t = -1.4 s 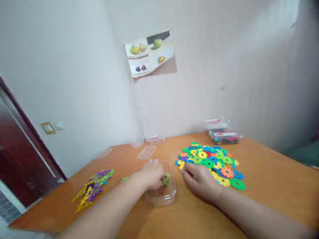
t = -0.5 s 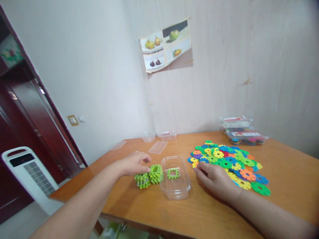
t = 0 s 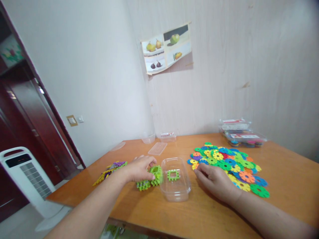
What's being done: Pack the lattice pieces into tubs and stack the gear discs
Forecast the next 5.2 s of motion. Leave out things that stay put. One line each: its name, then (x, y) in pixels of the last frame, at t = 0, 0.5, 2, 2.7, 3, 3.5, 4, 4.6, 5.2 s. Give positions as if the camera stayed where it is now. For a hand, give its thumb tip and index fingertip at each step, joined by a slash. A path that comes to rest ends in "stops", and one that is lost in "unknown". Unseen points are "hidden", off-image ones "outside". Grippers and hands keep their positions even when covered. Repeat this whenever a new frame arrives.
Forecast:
green square frame piece: (156, 171) (153, 163) (174, 174) (174, 174) hidden hidden hidden hidden hidden
lime square frame piece: hidden (156, 171) (156, 170) (161, 158) (175, 169) (178, 172) (175, 172) stops
lime square frame piece: hidden hidden hidden (156, 172) hidden hidden hidden (157, 171) (154, 164)
left hand: (152, 179)/(155, 166) (152, 169)/(154, 160) (154, 174)/(157, 165) (165, 162)/(161, 157) (177, 174)/(176, 167) (176, 179)/(173, 178) (170, 176)/(170, 179) (152, 176)/(155, 167) (154, 169)/(155, 162)

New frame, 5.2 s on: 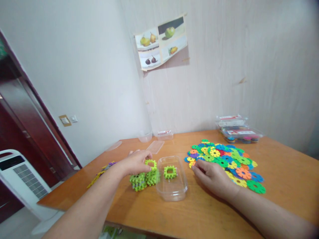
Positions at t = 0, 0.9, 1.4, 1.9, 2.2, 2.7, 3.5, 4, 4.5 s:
lime square frame piece: (151, 164) (171, 170) stops
green lattice piece: hidden hidden hidden (139, 177) (138, 177) (138, 177) (138, 177) (164, 172) (173, 187)
left hand: (150, 169)/(151, 161) (170, 174)/(169, 170) (168, 174)/(169, 175) (141, 172)/(142, 165) (133, 184)/(139, 172) (135, 181)/(140, 170) (137, 184)/(140, 173) (166, 180)/(166, 169) (171, 180)/(170, 176)

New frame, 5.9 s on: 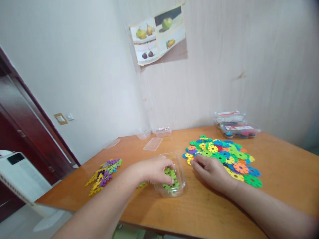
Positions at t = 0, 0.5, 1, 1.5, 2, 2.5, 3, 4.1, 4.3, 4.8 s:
green square frame piece: hidden hidden (137, 177) (137, 174) (165, 161) (170, 166) (168, 165) (168, 165) (168, 165) hidden
green square frame piece: hidden hidden hidden hidden hidden hidden hidden (137, 167) (152, 160) (170, 164)
left hand: (173, 184)/(174, 175) (168, 178)/(171, 182) (143, 171)/(144, 165) (136, 181)/(139, 172) (165, 166)/(167, 160) (173, 174)/(169, 166) (161, 161)/(160, 163) (140, 172)/(140, 164) (154, 166)/(155, 157) (168, 171)/(175, 163)

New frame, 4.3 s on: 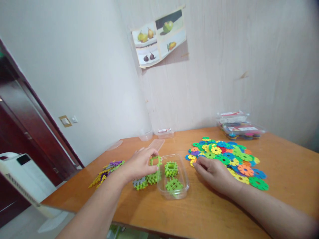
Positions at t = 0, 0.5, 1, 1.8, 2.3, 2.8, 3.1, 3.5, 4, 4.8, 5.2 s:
green square frame piece: (155, 161) (173, 166) (174, 166) (173, 168) (169, 165) stops
green lattice piece: (153, 175) (153, 175) (153, 175) (153, 175) (153, 175) (152, 172) (155, 162) (172, 178) (174, 183) stops
left hand: (156, 167)/(158, 158) (171, 173)/(178, 165) (175, 173)/(177, 167) (175, 176)/(178, 168) (150, 166)/(152, 160) (149, 178)/(151, 167) (153, 167)/(152, 158) (171, 184)/(171, 176) (168, 179)/(172, 180) (170, 183)/(167, 186) (172, 181)/(167, 184)

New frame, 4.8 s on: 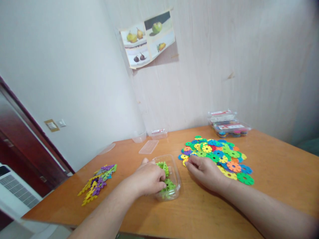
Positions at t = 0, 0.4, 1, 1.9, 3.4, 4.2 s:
grey lattice piece: hidden hidden hidden (131, 182) (164, 186) (161, 188)
left hand: (162, 185)/(159, 188) (164, 183)/(159, 186) (164, 184)/(170, 186) (131, 192)/(135, 177) (165, 175)/(157, 182) (146, 166)/(147, 169)

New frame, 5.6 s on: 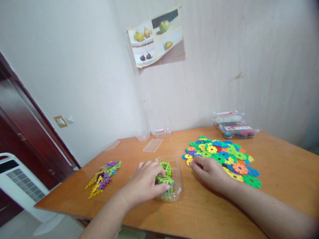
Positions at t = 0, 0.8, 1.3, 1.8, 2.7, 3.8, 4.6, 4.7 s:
green lattice piece: (164, 180) (165, 190) (165, 189) stops
green lattice piece: (137, 182) (137, 182) (137, 182) (137, 182) (160, 164) (162, 169) stops
left hand: (169, 188)/(165, 181) (172, 181)/(170, 186) (173, 178)/(167, 185) (140, 174)/(141, 169) (163, 170)/(162, 161) (131, 177)/(133, 175) (132, 177)/(135, 176) (133, 177)/(136, 176)
right hand: (191, 164)/(199, 172) (192, 164)/(200, 172) (192, 164)/(200, 171) (191, 165)/(201, 172) (192, 164)/(200, 171) (183, 161)/(183, 164) (167, 170)/(168, 171) (167, 169)/(168, 170)

